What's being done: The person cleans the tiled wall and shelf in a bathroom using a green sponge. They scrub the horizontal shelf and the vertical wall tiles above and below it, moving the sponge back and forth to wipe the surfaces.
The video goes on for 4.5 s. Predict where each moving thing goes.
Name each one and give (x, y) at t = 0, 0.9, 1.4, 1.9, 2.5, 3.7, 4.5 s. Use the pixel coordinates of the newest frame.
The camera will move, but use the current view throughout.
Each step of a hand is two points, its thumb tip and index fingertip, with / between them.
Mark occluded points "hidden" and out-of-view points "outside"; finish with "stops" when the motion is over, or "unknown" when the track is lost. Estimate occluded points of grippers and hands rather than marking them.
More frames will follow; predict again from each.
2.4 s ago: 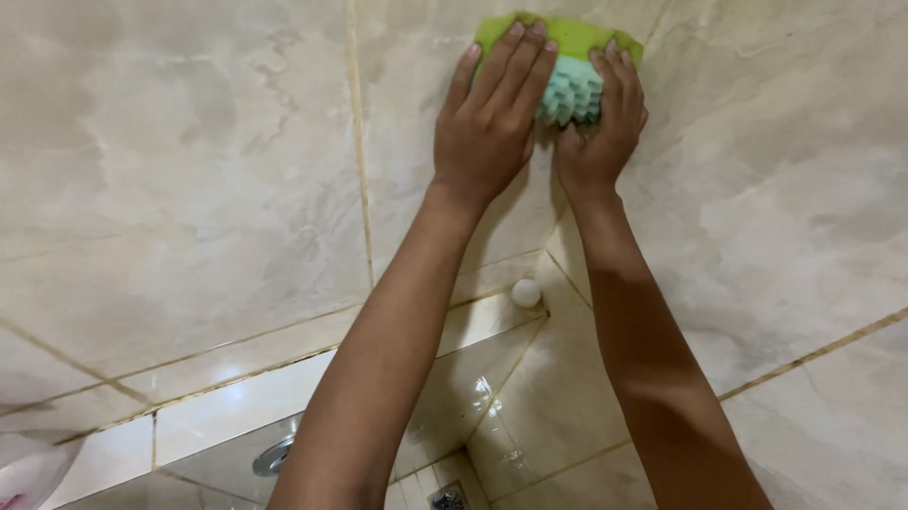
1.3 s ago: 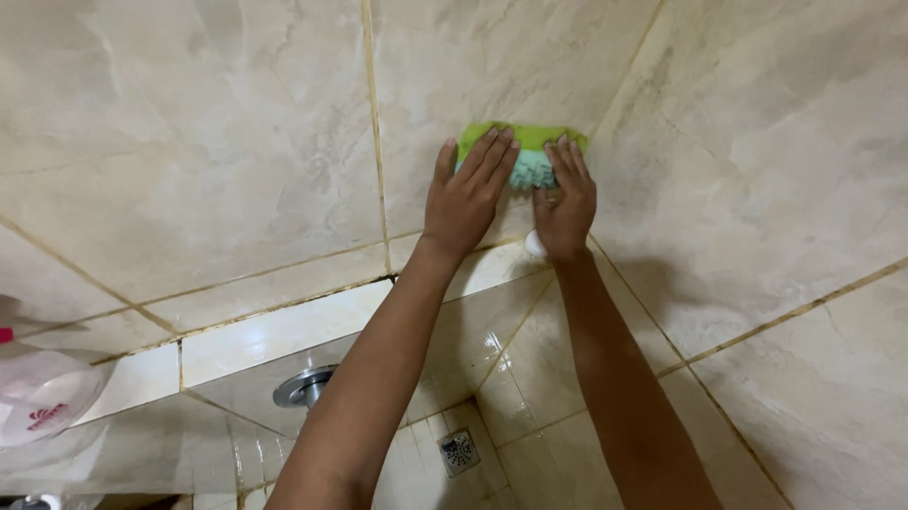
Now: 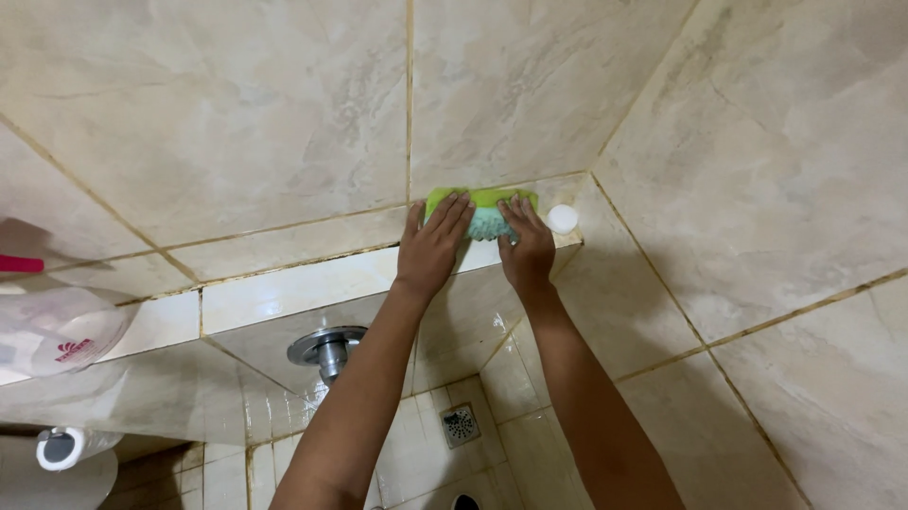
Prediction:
green and teal sponge: (484, 211) (440, 243) (423, 254) (378, 261) (292, 284) (232, 294) (234, 296)
left hand: (454, 233)/(469, 203) (408, 276)/(418, 237) (386, 278)/(398, 245) (346, 288)/(353, 253) (255, 315)/(261, 279) (240, 334)/(213, 287) (237, 317)/(217, 288)
right hand: (504, 238)/(500, 201) (471, 258)/(455, 228) (452, 266)/(439, 239) (412, 272)/(399, 246) (332, 299)/(314, 262) (254, 339)/(231, 281) (249, 317)/(245, 282)

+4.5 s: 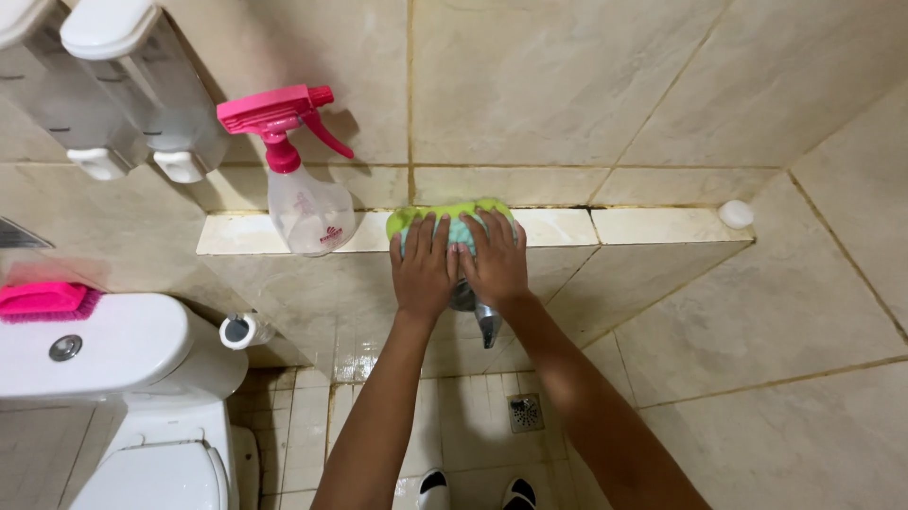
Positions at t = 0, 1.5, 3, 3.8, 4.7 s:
green and teal sponge: (454, 225) (508, 229) (561, 240) (512, 249) (485, 263)
left hand: (453, 245)/(444, 215) (512, 253)/(505, 222) (548, 268)/(554, 237) (496, 275)/(506, 251) (458, 291)/(476, 268)
right hand: (461, 247)/(464, 215) (519, 257)/(521, 226) (570, 262)/(568, 233) (526, 271)/(516, 245) (497, 282)/(490, 265)

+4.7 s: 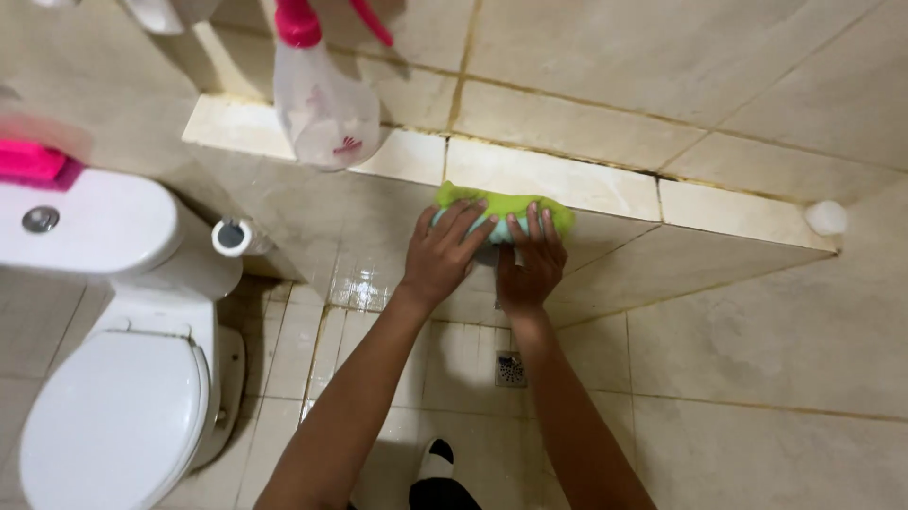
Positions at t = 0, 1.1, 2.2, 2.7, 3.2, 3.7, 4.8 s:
green and teal sponge: (502, 215) (355, 268) (373, 291) (381, 305) (415, 306) (451, 317) (447, 246)
left hand: (465, 242)/(491, 218) (343, 282)/(345, 270) (370, 306)/(366, 292) (369, 331)/(373, 308) (369, 340)/(373, 316) (378, 340)/(385, 314) (385, 304)/(383, 275)
right hand: (512, 240)/(508, 218) (366, 285)/(356, 274) (387, 300)/(373, 293) (398, 308)/(379, 307) (436, 311)/(415, 306) (462, 325)/(449, 316) (470, 261)/(460, 255)

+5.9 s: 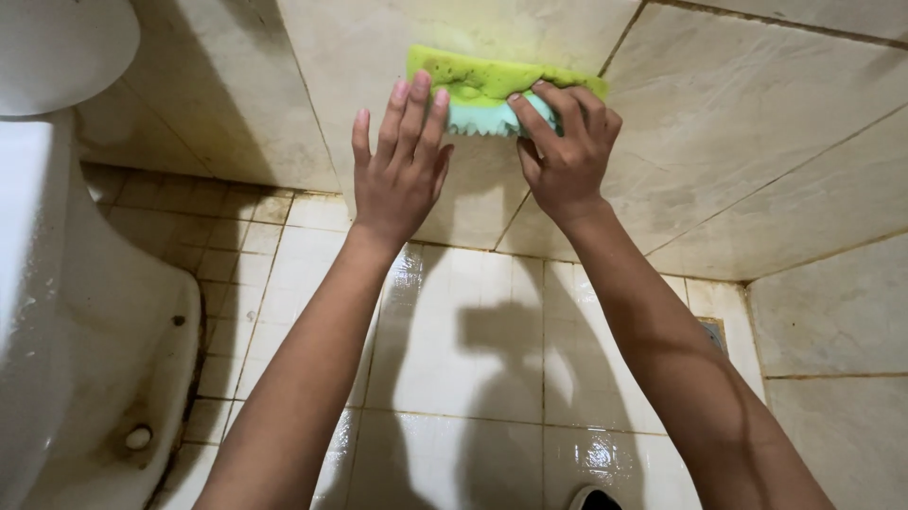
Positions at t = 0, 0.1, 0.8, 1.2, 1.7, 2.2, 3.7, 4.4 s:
green and teal sponge: (497, 92) (489, 108) (450, 168) (432, 190) (410, 207) (412, 215) (364, 142) (406, 230)
left hand: (442, 140)/(439, 100) (431, 138)/(438, 97) (402, 208)/(394, 149) (394, 229)/(391, 174) (338, 265)/(334, 211) (338, 270)/(332, 220) (335, 260)/(309, 210) (349, 267)/(322, 223)
right hand: (528, 131)/(513, 101) (519, 137)/(502, 113) (465, 182)/(444, 169) (460, 203)/(433, 191) (440, 218)/(410, 208) (438, 229)/(412, 215) (411, 171)/(373, 148) (424, 241)/(404, 226)

